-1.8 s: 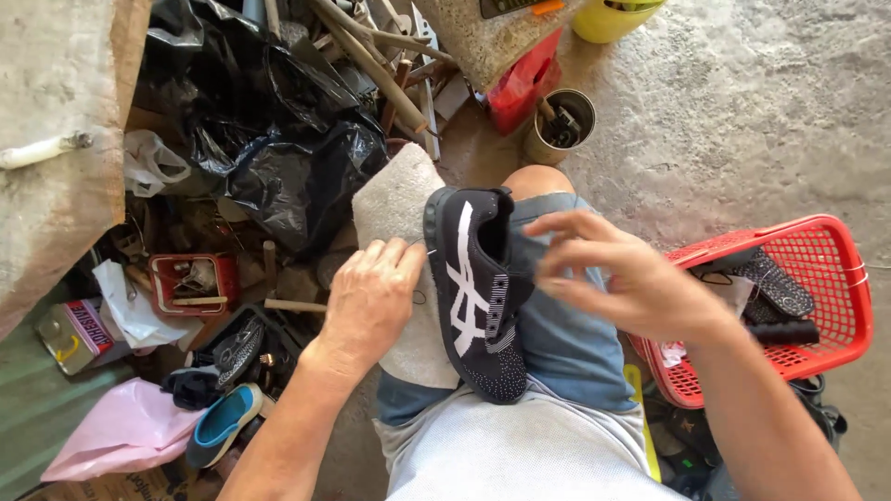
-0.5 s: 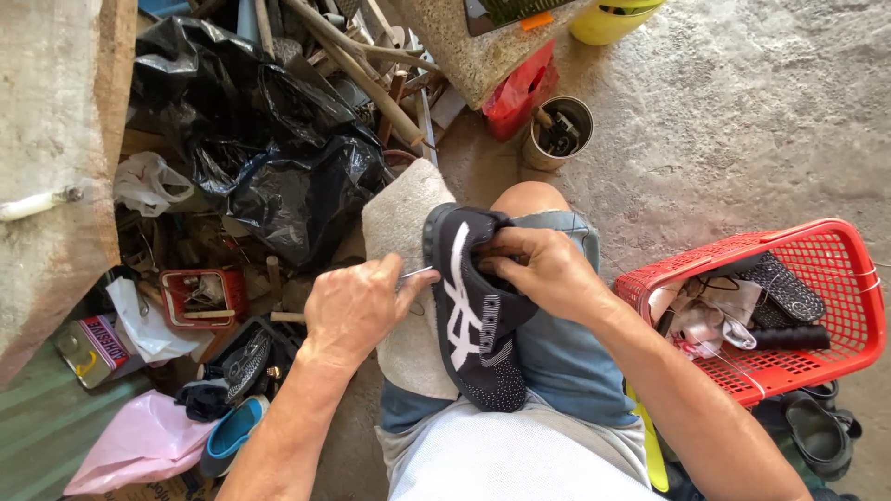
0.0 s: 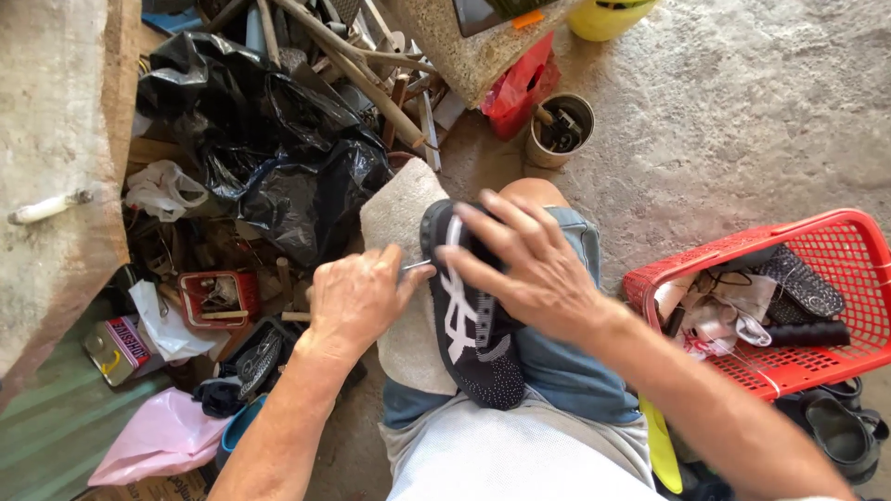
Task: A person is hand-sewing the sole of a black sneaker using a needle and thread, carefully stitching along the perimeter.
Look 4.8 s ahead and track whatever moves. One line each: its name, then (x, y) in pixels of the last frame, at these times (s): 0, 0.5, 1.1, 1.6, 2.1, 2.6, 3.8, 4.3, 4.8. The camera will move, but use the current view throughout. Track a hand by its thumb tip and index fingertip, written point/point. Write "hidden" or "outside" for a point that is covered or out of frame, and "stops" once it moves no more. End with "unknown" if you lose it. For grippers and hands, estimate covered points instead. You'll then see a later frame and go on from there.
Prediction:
wooden-handled sewing awl: (394, 273) (373, 280) (266, 367) (418, 308) (421, 303) (424, 306) (398, 325) (422, 321) hidden
black sewing thread: (401, 274) (391, 248) (393, 276) (395, 257) (395, 244) (399, 261) (390, 255) (395, 265) (397, 256)
left hand: (424, 272)/(391, 271) (428, 267)/(400, 280) (322, 359)/(266, 386) (466, 317)/(421, 293) (467, 308)/(427, 300) (470, 308)/(421, 307) (416, 297)/(419, 312) (440, 294)/(431, 327) (397, 281)/(406, 284)
right hand: (480, 265)/(446, 251) (467, 243)/(430, 242) (473, 240)/(425, 237) (490, 261)/(490, 246) (563, 242)/(575, 268) (782, 210)/(779, 237) (441, 279)/(474, 268) (444, 276)/(473, 279) (470, 276)/(489, 277)

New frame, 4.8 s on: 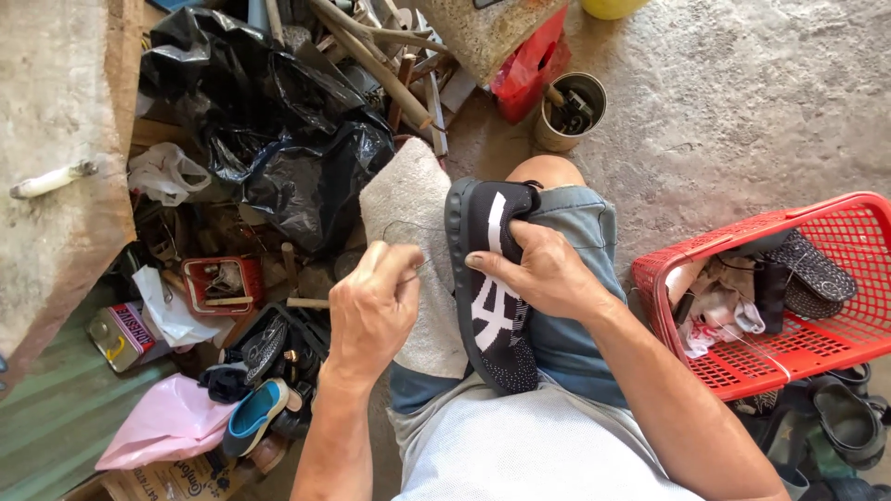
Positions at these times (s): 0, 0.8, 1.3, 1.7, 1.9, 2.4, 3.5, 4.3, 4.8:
black sneaker with white stripes: (491, 285) (481, 278) (483, 272) (485, 272) (488, 271) (492, 266) (482, 282) (483, 279) (484, 267)
wooden-handled sewing awl: hidden hidden hidden hidden hidden (469, 310) (410, 299) (412, 279) (422, 260)
black sewing thread: (408, 234) (424, 259) (430, 250) (637, 233) (400, 279) (411, 289) hidden hidden hidden
left hand: (408, 260)/(417, 263) (261, 409)/(262, 420) (451, 270)/(405, 224) (427, 269)/(434, 261) (454, 282)/(459, 266) (461, 278)/(462, 261) (410, 321)/(420, 289) (414, 297)/(439, 261) (428, 277)/(453, 249)
right hand: (481, 256)/(500, 258) (476, 235)/(470, 237) (547, 246)/(576, 265) (662, 222)/(648, 236) (655, 192)/(643, 227) (678, 223)/(674, 248) (467, 272)/(465, 271) (464, 277)/(495, 291) (468, 266)/(502, 278)

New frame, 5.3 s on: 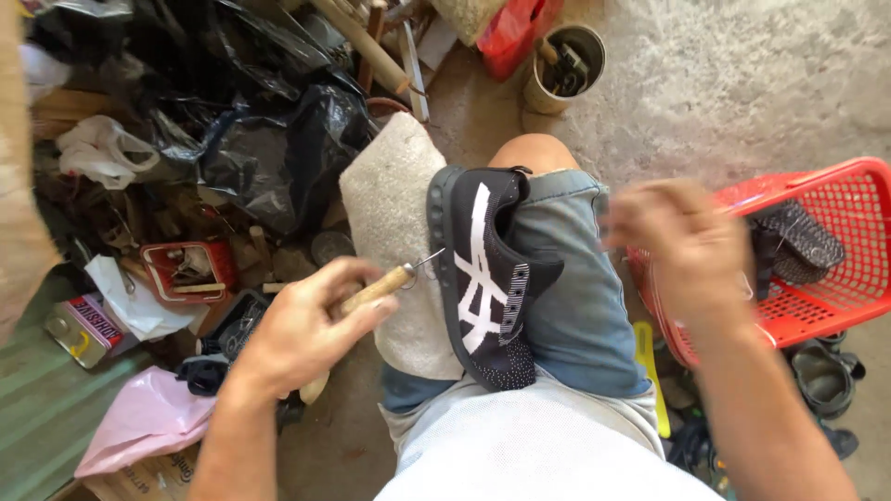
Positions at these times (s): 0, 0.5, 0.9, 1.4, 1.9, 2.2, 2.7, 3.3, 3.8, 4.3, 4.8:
black sneaker with white stripes: (487, 276) (482, 291) (483, 292) (481, 290) (479, 288) (480, 289) (483, 287) (483, 289) (479, 300) (477, 291) (490, 296)
wooden-handled sewing awl: (379, 288) (377, 291) (374, 290) (401, 271) (410, 266) (414, 263) (401, 263) (403, 290) (372, 300) hidden hidden
black sewing thread: (409, 278) (408, 282) (352, 276) (381, 249) (379, 237) (378, 235) (386, 239) (396, 245) (392, 244) (399, 252) (410, 257)
left hand: (386, 304)/(386, 278) (396, 309)/(384, 279) (302, 283)/(306, 285) (420, 280)/(417, 260) (433, 263)/(418, 272) (437, 270)/(420, 272) (440, 271)/(399, 276) (462, 306)/(404, 302) (409, 291)/(402, 285) (428, 283)/(422, 304) (431, 340)/(411, 376)
right hand: (623, 209)/(616, 198) (523, 240)/(513, 235) (531, 255)/(527, 245) (564, 268)/(554, 265) (497, 239)/(479, 233) (488, 245)/(476, 233) (496, 252)/(485, 234) (532, 249)/(527, 261) (477, 281)/(481, 187) (439, 279)/(448, 185) (442, 276)/(459, 184)

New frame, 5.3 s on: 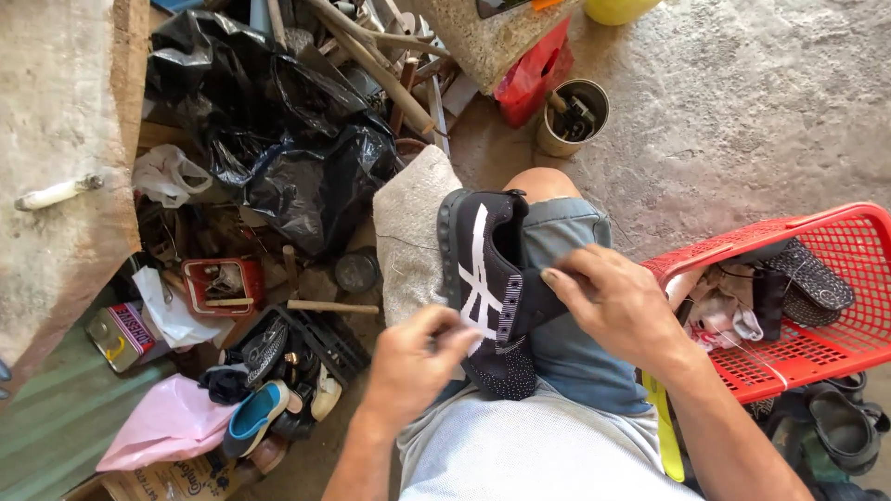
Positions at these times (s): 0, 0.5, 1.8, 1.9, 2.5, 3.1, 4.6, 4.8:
black sneaker with white stripes: (490, 292) (490, 283) (486, 323) (487, 320) (493, 319) (493, 319) (486, 314) (487, 302)
wooden-handled sewing awl: hidden (416, 322) hidden hidden (239, 375) (426, 297) (432, 354) (435, 337)
black sewing thread: (414, 250) (416, 245) (413, 297) (356, 343) (408, 284) (416, 275) hidden hidden
left hand: (477, 334)/(463, 338) (453, 304)/(443, 303) (383, 354)/(381, 361) (303, 408)/(300, 425) (252, 372)/(240, 372) (433, 291)/(441, 288) (451, 323)/(451, 313) (452, 312)/(454, 301)
right hand: (551, 277)/(566, 279) (602, 259)/(612, 223) (470, 275)/(473, 275) (479, 278)/(474, 272) (596, 262)/(625, 283) (639, 223)/(624, 254) (467, 322)/(475, 308) (463, 296)/(469, 296)

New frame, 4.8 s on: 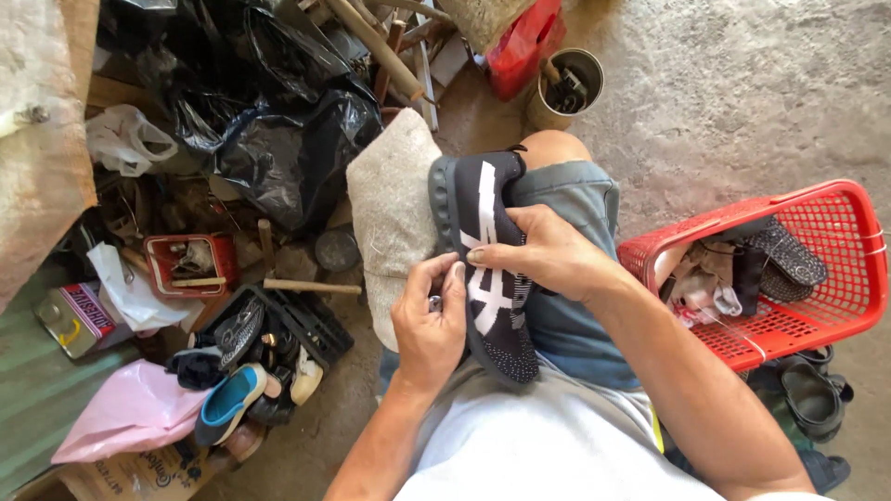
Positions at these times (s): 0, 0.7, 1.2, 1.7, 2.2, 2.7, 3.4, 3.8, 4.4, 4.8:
wooden-handled sewing awl: (434, 302) (418, 273) (422, 269) (417, 263) (422, 250) (416, 254) (416, 264) (429, 259) (429, 255) (430, 251)
left hand: (452, 275)/(454, 264) (411, 295)/(430, 256) (412, 292)/(434, 253) (409, 285)/(441, 249) (420, 273)/(458, 240) (422, 257)/(420, 259) (422, 269)/(419, 262) (436, 259)/(429, 260) (432, 254)/(429, 261) (444, 256)/(427, 257)
right hand: (464, 258)/(469, 259) (473, 255)/(474, 264) (473, 255)/(475, 263) (469, 259)/(479, 274) (471, 259)/(496, 277) (590, 216)/(573, 206) (544, 228)/(548, 221) (498, 227)/(484, 217) (474, 240)/(455, 223) (498, 244)/(479, 222)

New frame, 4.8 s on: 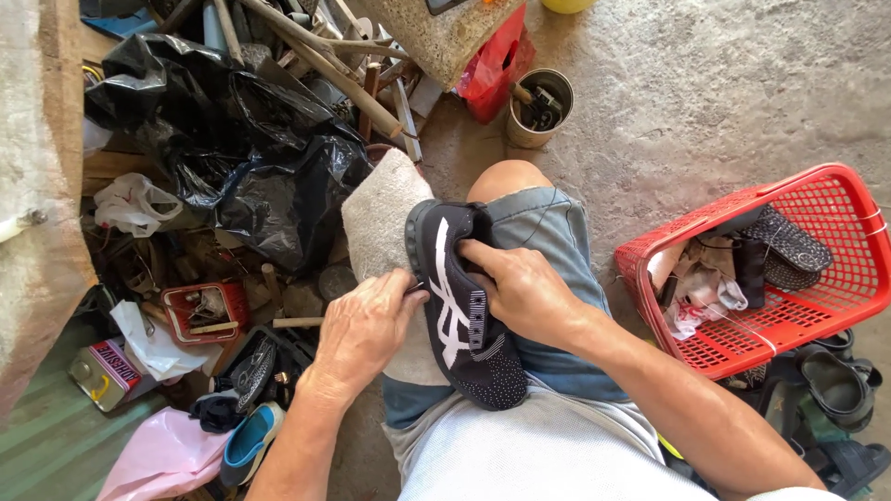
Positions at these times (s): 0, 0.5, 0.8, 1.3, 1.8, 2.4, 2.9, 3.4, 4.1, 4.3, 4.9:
wooden-handled sewing awl: (409, 289) (303, 343) (402, 308) (340, 347) hidden hidden (393, 321) (361, 312) (378, 310) (389, 348) (403, 311)
black sewing thread: hidden (392, 298) (396, 280) (383, 303) (392, 295) (389, 309) (402, 293) (400, 280) (401, 281) (391, 295) (395, 272)
left hand: (422, 294)/(409, 296) (359, 338)/(305, 356) (457, 324)/(404, 319) (383, 322)/(381, 318) (428, 327)/(419, 350) (397, 351)/(392, 383) (400, 298)/(389, 312) (396, 289)/(390, 299) (409, 305)/(386, 292) (426, 321)/(432, 308) (410, 286)/(402, 274)
right hand: (475, 276)/(455, 256) (464, 275)/(460, 268) (524, 264)/(515, 263) (446, 271)/(462, 241) (425, 265)/(461, 262) (448, 272)/(489, 276) (590, 251)/(624, 278) (594, 250)/(629, 274) (596, 254)/(626, 276) (594, 256)/(628, 278) (569, 244)/(560, 229)

